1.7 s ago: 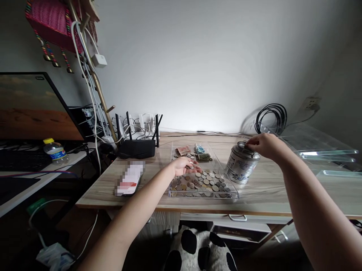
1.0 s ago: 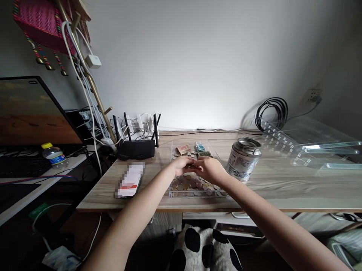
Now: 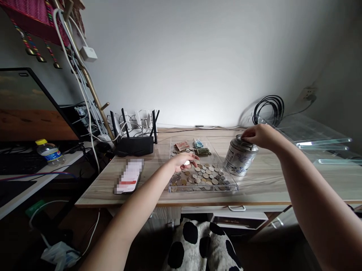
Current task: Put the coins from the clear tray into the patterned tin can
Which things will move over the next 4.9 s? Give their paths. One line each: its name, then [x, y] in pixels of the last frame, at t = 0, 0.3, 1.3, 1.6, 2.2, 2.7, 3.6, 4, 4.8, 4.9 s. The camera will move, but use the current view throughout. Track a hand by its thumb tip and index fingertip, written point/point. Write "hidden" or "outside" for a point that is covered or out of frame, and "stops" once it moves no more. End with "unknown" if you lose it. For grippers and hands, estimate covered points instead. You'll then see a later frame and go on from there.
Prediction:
handful of coins: [187, 163] [187, 162] [187, 163] [187, 162] [188, 163] [187, 162] [187, 154] [186, 158] stops
silver coin: hidden hidden hidden hidden hidden hidden hidden [188, 159] [244, 139] [243, 138]
left hand: [196, 159]/[200, 159] [194, 159]/[199, 158] [195, 157]/[199, 158] [195, 158]/[198, 158] [195, 158]/[199, 154] [195, 153]/[199, 156] [190, 152]/[190, 147] [189, 147]/[196, 153] [191, 153]/[195, 153] [191, 151]/[195, 153]
right hand: [246, 138]/[243, 138] [246, 139]/[243, 139] [246, 140]/[239, 139] [248, 140]/[242, 139] [229, 137]/[227, 136] [203, 153]/[203, 153] [213, 149]/[209, 147] [192, 162]/[190, 163] [247, 139]/[243, 138] [246, 139]/[242, 138]

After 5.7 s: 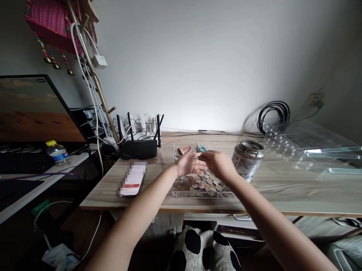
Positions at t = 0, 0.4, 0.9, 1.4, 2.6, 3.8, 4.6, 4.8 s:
handful of coins: hidden hidden hidden hidden [182, 183] [192, 160] [186, 162] [185, 160]
silver coin: [199, 157] [249, 144] hidden hidden hidden hidden hidden hidden
left hand: [192, 146]/[205, 154] [192, 149]/[198, 153] [191, 152]/[195, 153] [183, 146]/[188, 149] [191, 155]/[193, 157] [193, 151]/[199, 166] [191, 155]/[188, 159] [188, 154]/[186, 157]
right hand: [208, 157]/[204, 158] [254, 145]/[251, 144] [211, 173]/[205, 169] [175, 179]/[173, 168] [181, 193]/[178, 175] [192, 164]/[194, 164] [208, 185]/[206, 182] [210, 188]/[208, 185]

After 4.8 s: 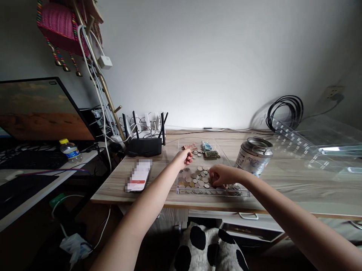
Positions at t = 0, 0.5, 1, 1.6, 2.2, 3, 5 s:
left hand: [192, 152]/[190, 155] [194, 152]/[195, 156] [190, 150]/[191, 152] [195, 152]/[194, 155] [194, 152]/[200, 156] [197, 154]/[197, 159] [198, 153]/[195, 155]
right hand: [215, 186]/[213, 183] [194, 154]/[195, 155] [195, 157]/[196, 160] [206, 187]/[198, 175] [208, 184]/[208, 184] [204, 160]/[203, 160] [193, 159]/[193, 160]

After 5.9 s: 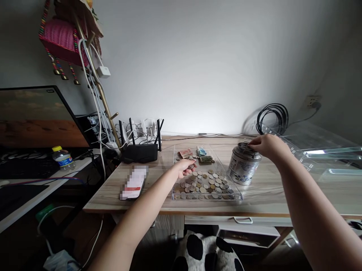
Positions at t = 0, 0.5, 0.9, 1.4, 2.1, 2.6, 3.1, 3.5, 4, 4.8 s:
silver coin: hidden hidden [198, 163] [215, 150] [248, 145] hidden hidden hidden hidden hidden
silver coin: hidden hidden hidden hidden hidden hidden hidden [199, 162] [211, 149] [245, 145]
left hand: [195, 161]/[196, 166] [200, 166]/[199, 169] [202, 162]/[200, 168] [202, 160]/[203, 166] [194, 161]/[197, 160] [194, 162]/[197, 160] [199, 156]/[200, 161] [199, 159]/[201, 159] [197, 160]/[202, 162] [197, 164]/[200, 161]
right hand: [250, 147]/[249, 146] [248, 147]/[246, 147] [206, 160]/[203, 160] [221, 152]/[217, 151] [251, 146]/[250, 144] [257, 140]/[256, 136] [198, 162]/[197, 161] [200, 164]/[196, 161] [215, 151]/[213, 147] [247, 145]/[247, 143]

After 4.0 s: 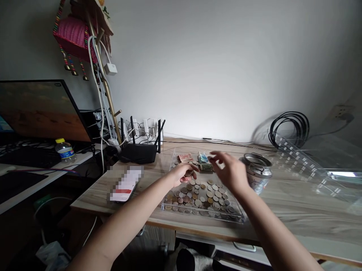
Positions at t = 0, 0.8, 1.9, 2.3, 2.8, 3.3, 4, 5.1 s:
handful of coins: [189, 174] [188, 176] hidden hidden [195, 184] [194, 183] [189, 177] [186, 174]
silver coin: [210, 157] [252, 157] hidden hidden hidden hidden hidden hidden
silver coin: hidden hidden [222, 153] [260, 156] [253, 157] hidden hidden hidden
left hand: [194, 168]/[200, 171] [193, 173]/[197, 169] [202, 188]/[200, 182] [202, 200]/[202, 195] [198, 184]/[195, 190] [199, 182]/[197, 187] [196, 167]/[199, 174] [192, 163]/[194, 170]
right hand: [214, 160]/[212, 155] [254, 157]/[254, 155] [225, 156]/[224, 151] [262, 157]/[261, 155] [256, 158]/[255, 156] [252, 155]/[250, 152] [212, 165]/[208, 163] [233, 158]/[230, 154]

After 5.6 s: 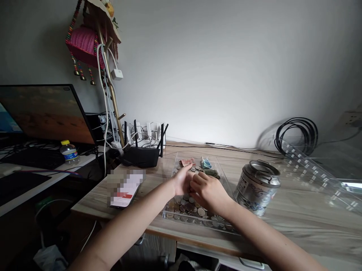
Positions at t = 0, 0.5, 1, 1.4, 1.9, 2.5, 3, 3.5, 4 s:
handful of coins: [191, 181] [192, 184] [190, 183] [193, 183] [193, 181] [196, 181] [194, 183] [194, 183] [197, 187]
silver coin: [192, 181] [222, 160] [259, 167] hidden hidden hidden hidden hidden hidden
silver coin: hidden hidden hidden hidden [195, 178] [201, 175] [254, 162] [258, 164] hidden
left hand: [194, 163]/[197, 178] [193, 185]/[199, 178] [196, 182]/[199, 172] [197, 169]/[204, 175] [196, 168]/[204, 175] [204, 176]/[204, 181] [202, 178]/[201, 182] [199, 178]/[200, 183] [202, 185]/[201, 191]
right hand: [194, 191]/[195, 191] [226, 164]/[222, 161] [262, 168]/[260, 167] [205, 182]/[203, 182] [199, 187]/[198, 189] [205, 177]/[206, 183] [256, 162]/[256, 160] [261, 164]/[259, 163] [199, 176]/[194, 185]

